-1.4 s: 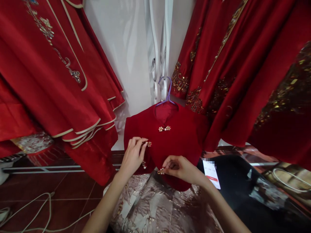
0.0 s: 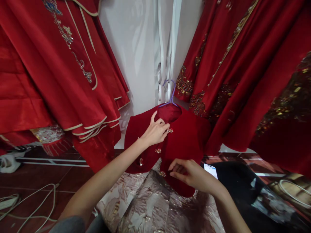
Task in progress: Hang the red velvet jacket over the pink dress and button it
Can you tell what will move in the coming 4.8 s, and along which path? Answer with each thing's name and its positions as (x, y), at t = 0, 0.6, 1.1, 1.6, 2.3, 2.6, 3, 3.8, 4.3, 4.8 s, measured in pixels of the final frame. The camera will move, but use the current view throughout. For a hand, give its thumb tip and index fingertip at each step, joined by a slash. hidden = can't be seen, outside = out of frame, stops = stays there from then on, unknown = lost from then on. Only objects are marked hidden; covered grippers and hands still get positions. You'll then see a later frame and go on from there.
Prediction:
red velvet jacket: (168, 144) (168, 139) (166, 120) (161, 126) (118, 146) (114, 169) (139, 180) stops
pink brocade dress: (158, 204) (158, 204) (158, 204) (163, 179) (165, 185) (168, 187) (170, 188) (169, 190) (176, 193) (173, 196)
purple wire hanger: (171, 103) (171, 103) (171, 103) (171, 103) (168, 113) stops
left hand: (168, 131)/(168, 132) (139, 126)/(142, 111) (131, 116)/(133, 112) (121, 119)/(121, 121) (110, 133)/(110, 135) (110, 160)/(108, 157) (139, 122)/(142, 114) (131, 133)/(129, 134) (175, 142)/(173, 142) (173, 146)/(171, 146)
right hand: (171, 175)/(169, 174) (166, 129)/(176, 120) (190, 121)/(199, 110) (192, 130)/(195, 126) (194, 133)/(195, 131) (200, 127)/(202, 128) (200, 123)/(200, 122) (220, 130)/(219, 133) (210, 130)/(210, 132) (230, 132)/(229, 136)

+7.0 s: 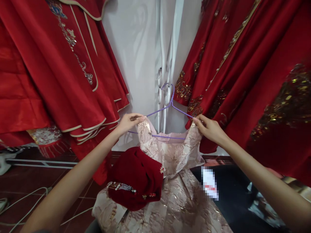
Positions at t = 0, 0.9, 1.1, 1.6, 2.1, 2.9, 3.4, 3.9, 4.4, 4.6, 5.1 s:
red velvet jacket: (135, 177) (131, 173) (127, 155) (162, 120) (166, 120) (171, 128) (170, 128) (166, 132) stops
pink brocade dress: (170, 188) (165, 187) (162, 184) (161, 199) stops
left hand: (144, 119)/(144, 117) (135, 143)/(134, 142) (138, 117)/(137, 117) (158, 98)/(156, 98) (147, 105)/(149, 102) (126, 117)/(128, 113) (140, 120)/(138, 116) (152, 139)/(153, 127) (159, 136)/(161, 125) (160, 135)/(160, 129) (160, 132)/(162, 130)
right hand: (194, 119)/(195, 124) (194, 117)/(198, 125) (194, 115)/(198, 125) (179, 125)/(183, 126) (191, 109)/(189, 106) (220, 133)/(216, 131) (193, 138)/(195, 137) (172, 150)/(179, 143) (171, 131)/(176, 129) (171, 131)/(174, 129) (167, 133)/(171, 131)

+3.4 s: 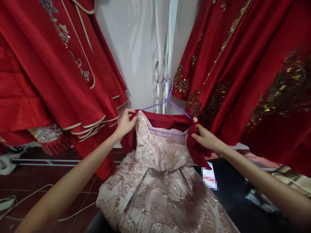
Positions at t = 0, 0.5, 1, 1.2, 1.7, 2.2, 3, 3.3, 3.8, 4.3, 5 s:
red velvet jacket: (168, 123) (164, 127) (162, 127) (161, 127) (163, 126) (162, 127) (163, 128) (163, 129) (163, 129) (162, 131) (161, 133)
left hand: (138, 116)/(136, 112) (151, 134)/(152, 122) (158, 131)/(159, 120) (158, 130)/(159, 124) (159, 127)/(161, 125) (158, 129)/(162, 126) (164, 128)/(163, 128) (163, 129)/(162, 128) (163, 129)/(163, 128) (163, 133)/(163, 128) (166, 137)/(164, 127)
right hand: (191, 132)/(192, 131) (170, 144)/(177, 137) (169, 126)/(174, 124) (169, 126)/(173, 124) (166, 128)/(169, 126) (166, 125)/(168, 124) (166, 126)/(168, 124) stops

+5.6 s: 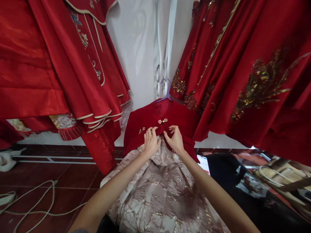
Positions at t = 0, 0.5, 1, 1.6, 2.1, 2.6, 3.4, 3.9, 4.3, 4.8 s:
left hand: (160, 137)/(158, 128) (161, 142)/(162, 133) (156, 134)/(157, 134) (144, 127)/(143, 128) (149, 140)/(145, 135) (149, 136)/(144, 132) (147, 131)/(148, 129) (143, 138)/(143, 140) (142, 138)/(143, 137) (151, 147)/(153, 144)
right hand: (167, 132)/(170, 128) (169, 133)/(169, 133) (161, 138)/(160, 136) (158, 135)/(160, 133) (156, 136)/(157, 134) (150, 130)/(151, 128) (151, 128)/(150, 127) (164, 139)/(163, 138) (162, 142)/(165, 142) (163, 143)/(164, 143)

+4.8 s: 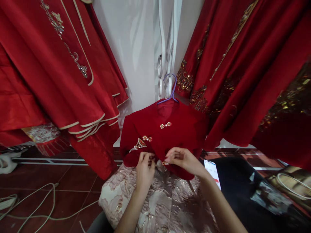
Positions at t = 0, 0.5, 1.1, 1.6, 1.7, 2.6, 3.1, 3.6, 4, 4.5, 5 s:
left hand: (152, 159)/(155, 156) (155, 162)/(154, 160) (155, 162)/(155, 160) (144, 158)/(146, 155) (147, 161)/(149, 158) (155, 165)/(154, 166) (160, 162)/(158, 162) (147, 142)/(148, 141) (147, 140)/(149, 141) (170, 128)/(169, 127) (169, 127)/(168, 126)
right hand: (168, 160)/(169, 158) (159, 157)/(159, 157) (159, 158)/(158, 157) (170, 151)/(169, 152) (171, 152)/(170, 152) (162, 167)/(161, 165) (164, 169)/(164, 163) (168, 169)/(168, 163) (167, 170)/(166, 164) (178, 179)/(180, 174) (178, 176)/(178, 171)

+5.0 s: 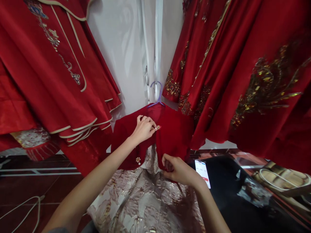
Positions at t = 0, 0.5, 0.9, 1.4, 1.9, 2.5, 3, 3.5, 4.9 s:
red velvet jacket: (155, 139) (154, 140) (153, 137) (155, 117) (153, 121) (116, 145) hidden hidden (117, 175)
pink brocade dress: (152, 199) (152, 199) (152, 199) (152, 199) (154, 179) (157, 180) (157, 181) (156, 182) (159, 182)
purple wire hanger: (158, 102) (158, 102) (158, 102) (158, 102) (158, 102) (157, 109) stops
left hand: (157, 129)/(156, 128) (156, 126)/(157, 129) (136, 133)/(139, 118) (108, 114)/(110, 109) (106, 116)/(109, 110) (105, 143)/(106, 143) unknown
right hand: (165, 174)/(165, 168) (160, 173)/(157, 164) (149, 135)/(159, 125) (178, 118)/(189, 101) (178, 131)/(185, 131) (200, 129)/(195, 127) unknown

